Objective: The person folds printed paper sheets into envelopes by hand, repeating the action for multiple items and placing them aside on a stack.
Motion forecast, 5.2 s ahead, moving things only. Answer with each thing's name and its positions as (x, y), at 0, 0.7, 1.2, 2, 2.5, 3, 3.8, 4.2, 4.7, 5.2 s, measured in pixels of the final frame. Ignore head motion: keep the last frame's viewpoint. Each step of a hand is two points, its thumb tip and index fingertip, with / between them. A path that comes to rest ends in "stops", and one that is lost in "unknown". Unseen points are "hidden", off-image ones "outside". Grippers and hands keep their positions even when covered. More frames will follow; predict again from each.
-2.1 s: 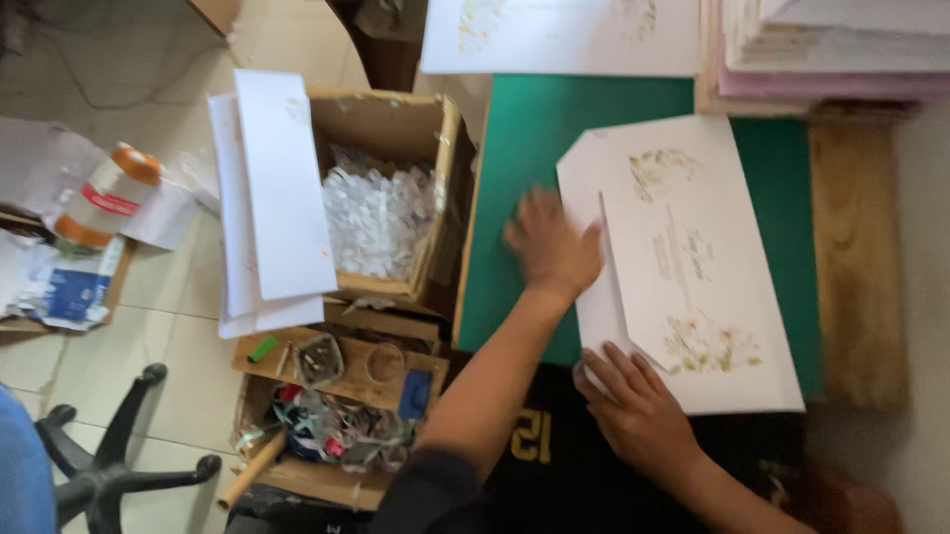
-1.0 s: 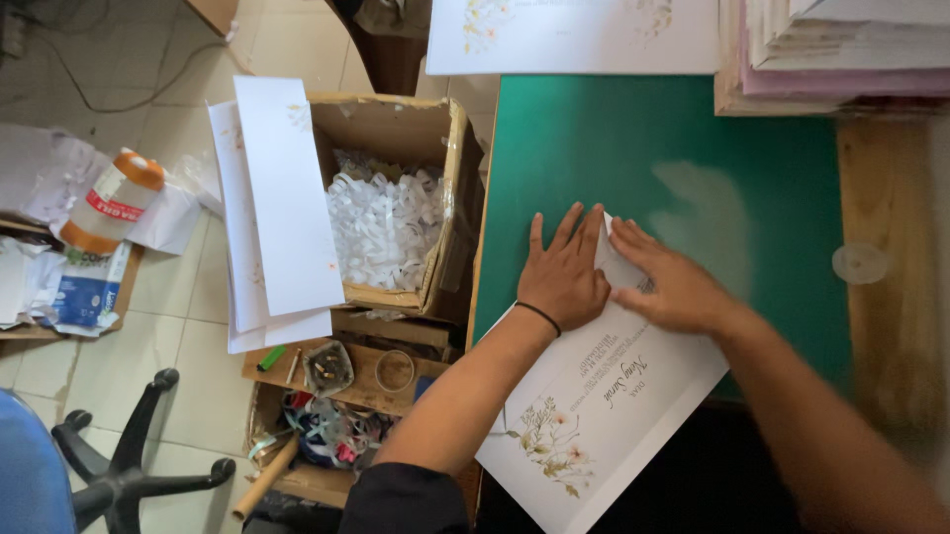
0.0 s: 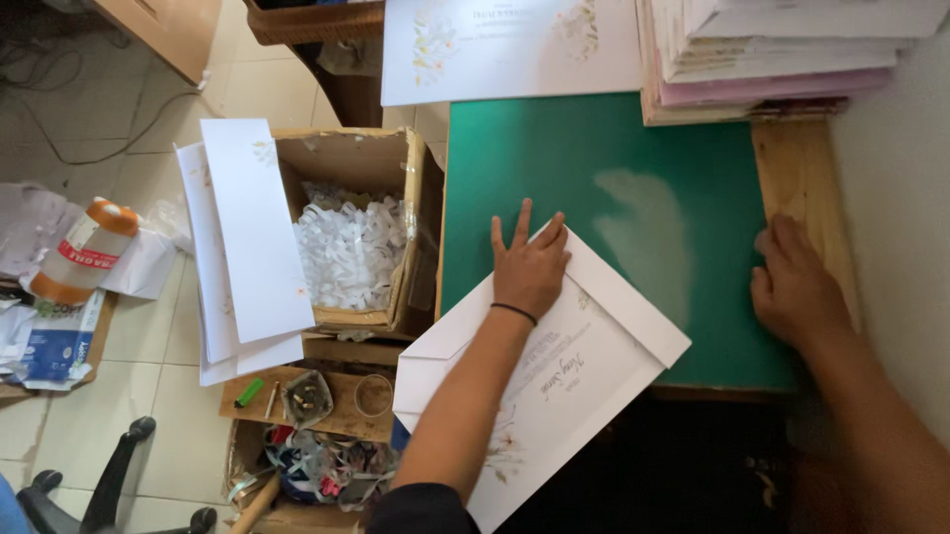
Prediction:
white floral envelope printed Neng Sarah: (542, 371) (536, 351) (529, 363) (591, 348) (606, 352) (603, 337) (605, 351) (530, 285) (535, 268) (532, 272)
small clear plastic disc: (781, 242) (670, 285) (648, 312) (761, 290) (761, 290) (761, 290) (761, 290) (761, 290) (644, 277) (625, 296)
left hand: (566, 253)/(565, 228) (567, 247)/(574, 209) (573, 266)/(601, 244) (595, 298)/(572, 273) (546, 231)/(542, 232) (584, 309)/(582, 235) (540, 383)/(494, 330) (634, 286)/(618, 215) (611, 299)/(605, 257) (596, 292)/(588, 247)
right hand: (759, 271)/(760, 239) (653, 311)/(635, 291) (633, 347)/(619, 324) (607, 322)/(627, 278) (582, 278)/(587, 226) (591, 273)/(602, 210) (600, 275)/(599, 217) (633, 376)/(663, 339) (626, 296)/(620, 285) (614, 321)/(603, 299)

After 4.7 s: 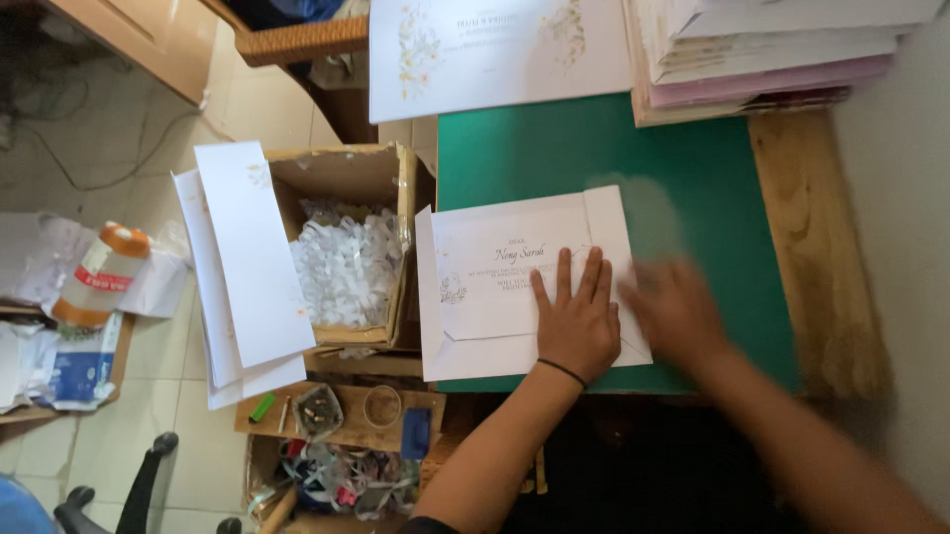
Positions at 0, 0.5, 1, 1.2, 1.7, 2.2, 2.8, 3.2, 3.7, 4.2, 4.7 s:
white floral envelope printed Neng Sarah: (531, 282) (528, 287) (526, 284) (531, 284) outside outside hidden hidden hidden hidden hidden
white floral envelope printed Dewi Sartika: (255, 252) (255, 252) (255, 252) (255, 252) (255, 252) (255, 252) (283, 263) (408, 331) (557, 359) (571, 367) (599, 369)
small clear plastic disc: (647, 279) (629, 301) (662, 330) (685, 327) (723, 285) (729, 282) (751, 272) (743, 282) (748, 266) stops
left hand: (613, 308)/(603, 263) (597, 302)/(584, 256) (610, 310)/(598, 263) (621, 321)/(640, 316) (551, 22)/(550, 45) (634, 99)/(617, 110) (304, 309)/(251, 308) (411, 352)/(405, 299) (640, 327)/(607, 322) (579, 257)/(572, 204) (584, 283)/(596, 222)
right hand: (629, 302)/(622, 291) (617, 330)/(604, 308) (651, 357)/(638, 338) (683, 354)/(668, 334) (724, 302)/(718, 284) (729, 298)/(723, 278) (748, 296)/(756, 273) (712, 321)/(718, 294) (638, 359)/(625, 299) (628, 351)/(633, 312) (592, 300)/(603, 278)

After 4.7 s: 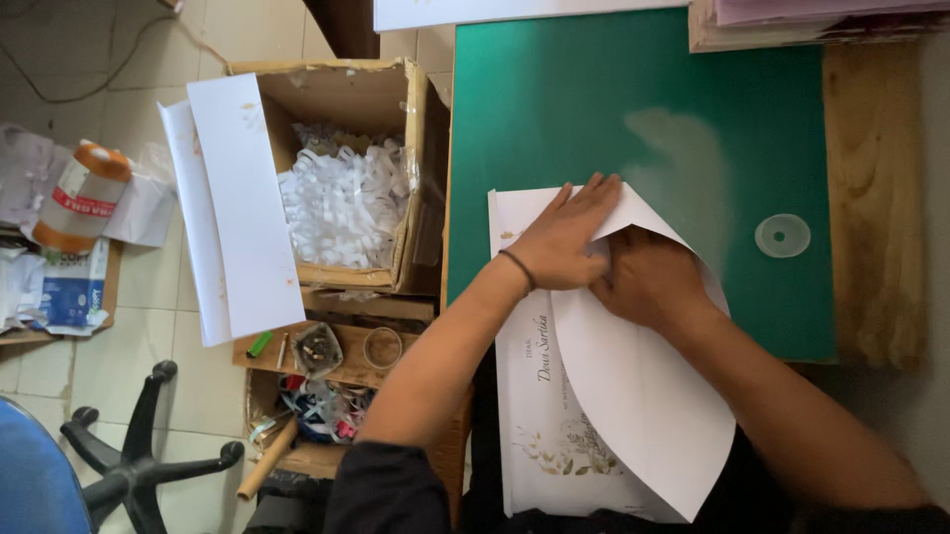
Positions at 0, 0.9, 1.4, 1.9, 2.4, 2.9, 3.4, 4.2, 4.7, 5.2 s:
white floral envelope printed Dewi Sartika: (606, 353) (611, 318) (611, 346) (611, 355) (684, 360) (638, 385) (639, 346) (635, 337) (635, 354) (655, 365)
left hand: (595, 253)/(615, 184) (601, 242)/(611, 193) (620, 246)/(614, 232) (562, 318)/(553, 271) (561, 412)/(570, 377) outside/(594, 530) (564, 271)/(596, 211) (602, 238)/(595, 205) (523, 322)/(517, 277) (622, 332)/(618, 229)
right hand: (602, 272)/(617, 249) (631, 264)/(628, 204) (634, 259)/(625, 213) (707, 362)/(738, 300) (600, 230)/(611, 224) (572, 273)/(584, 244) (642, 286)/(624, 261) (656, 307)/(647, 247) (618, 279)/(602, 222) (786, 265)/(791, 235)

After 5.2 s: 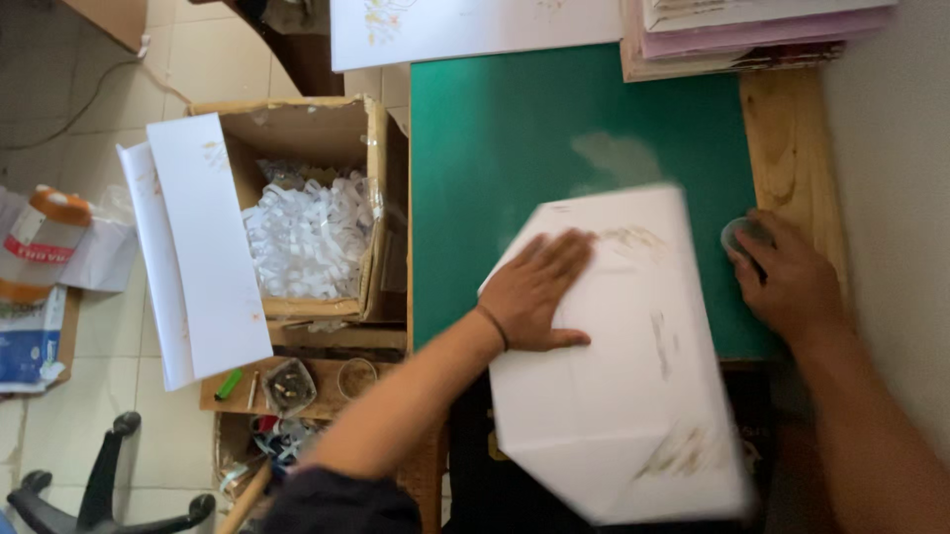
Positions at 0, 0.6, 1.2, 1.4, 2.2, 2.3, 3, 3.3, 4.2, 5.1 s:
white floral envelope printed Dewi Sartika: (616, 356) (608, 277) (607, 284) (610, 286) (593, 246) (600, 236) (606, 214) (607, 221) (593, 243) (614, 334)
small clear plastic disc: (747, 239) (537, 131) (549, 155) (541, 135) (820, 266) stops
left hand: (591, 334)/(582, 237) (558, 286)/(483, 230) (557, 294)/(485, 239) (559, 295)/(484, 241) (532, 354)/(479, 270) (513, 359)/(495, 304) (523, 297)/(488, 308) (523, 302)/(519, 279) (496, 344)/(454, 288) (493, 315)/(481, 315)
right hand: (737, 265)/(739, 237) (518, 163)/(519, 137) (526, 194)/(525, 159) (521, 169)/(516, 135) (698, 333)/(675, 307) (702, 327)/(689, 310) (669, 288)/(698, 299) (673, 296)/(685, 288) (730, 324)/(745, 310) (679, 303)/(690, 299)

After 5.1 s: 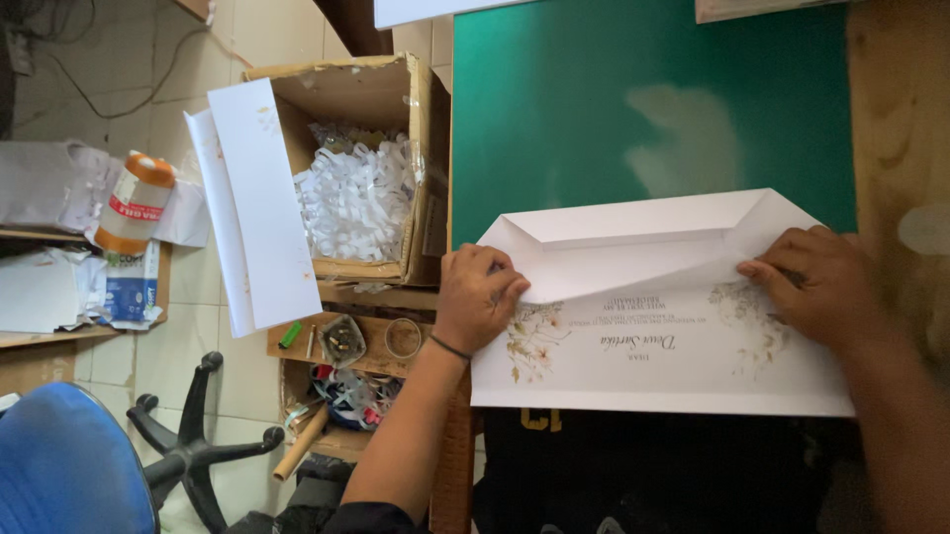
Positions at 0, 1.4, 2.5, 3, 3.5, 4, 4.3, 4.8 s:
white floral envelope printed Dewi Sartika: (663, 304) (660, 303) (674, 224) (659, 224) (675, 228) (686, 230) (679, 235) (612, 345)
small clear plastic disc: (928, 230) (928, 230) (663, 303) (615, 88) (667, 329) (558, 125) (587, 354) (910, 182)
left hand: (532, 282)/(521, 282) (596, 278)/(537, 238) (620, 294)/(582, 263) (608, 263)/(590, 188) (623, 260)/(580, 181) (602, 355)/(524, 277) (605, 157)/(539, 128) (596, 239)/(580, 177)
right hand: (744, 272)/(757, 267) (686, 281)/(731, 238) (658, 326)/(653, 305) (602, 109)/(595, 97) (652, 365)/(643, 336) (554, 155)/(543, 130) (601, 366)/(586, 342) (599, 216)/(624, 139)

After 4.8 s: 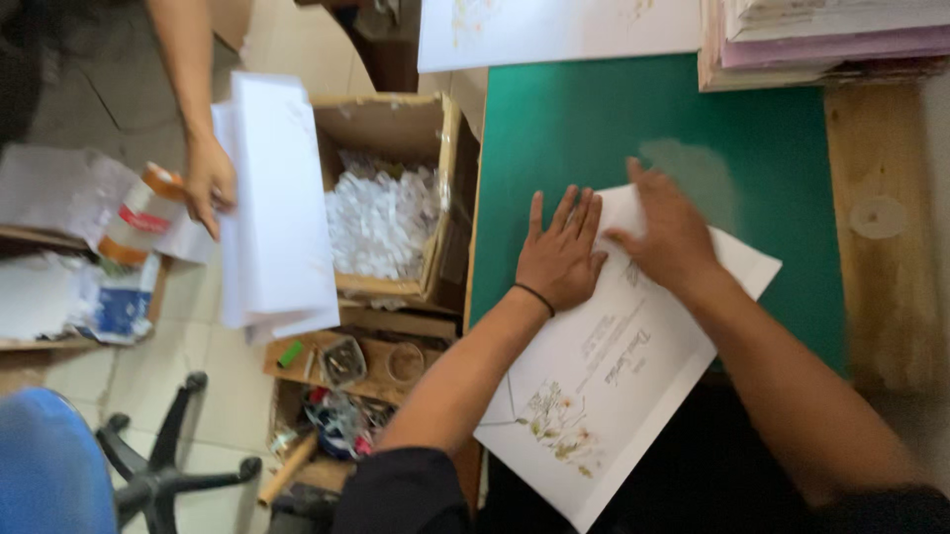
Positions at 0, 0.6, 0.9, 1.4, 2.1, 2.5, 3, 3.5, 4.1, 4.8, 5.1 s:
white floral envelope printed Dewi Sartika: (616, 349) (599, 352) (601, 351) (560, 334) (551, 333) (550, 326) (556, 323) (633, 262) (650, 344) (666, 337) (661, 342)
small clear plastic disc: (877, 217) (877, 217) (877, 217) (856, 212) (637, 215) (701, 328) (722, 339) (840, 267) stops
left hand: (603, 251)/(591, 194) (614, 270)/(581, 191) (616, 262)/(586, 201) (600, 222)/(605, 196) (599, 227)/(597, 182) (597, 234)/(621, 214) (618, 257)/(645, 228) (554, 392)/(536, 378) (636, 231)/(616, 167) (629, 298)/(641, 220) (627, 310)/(604, 260)
right hand: (608, 228)/(634, 160) (594, 291)/(595, 223) (653, 322)/(663, 257) (854, 236)/(851, 214) (620, 238)/(617, 226) (685, 351)/(675, 331) (714, 359)/(700, 348) (707, 310)/(733, 277) (644, 267)/(653, 209) (641, 260)/(667, 188) (652, 252)/(660, 189)

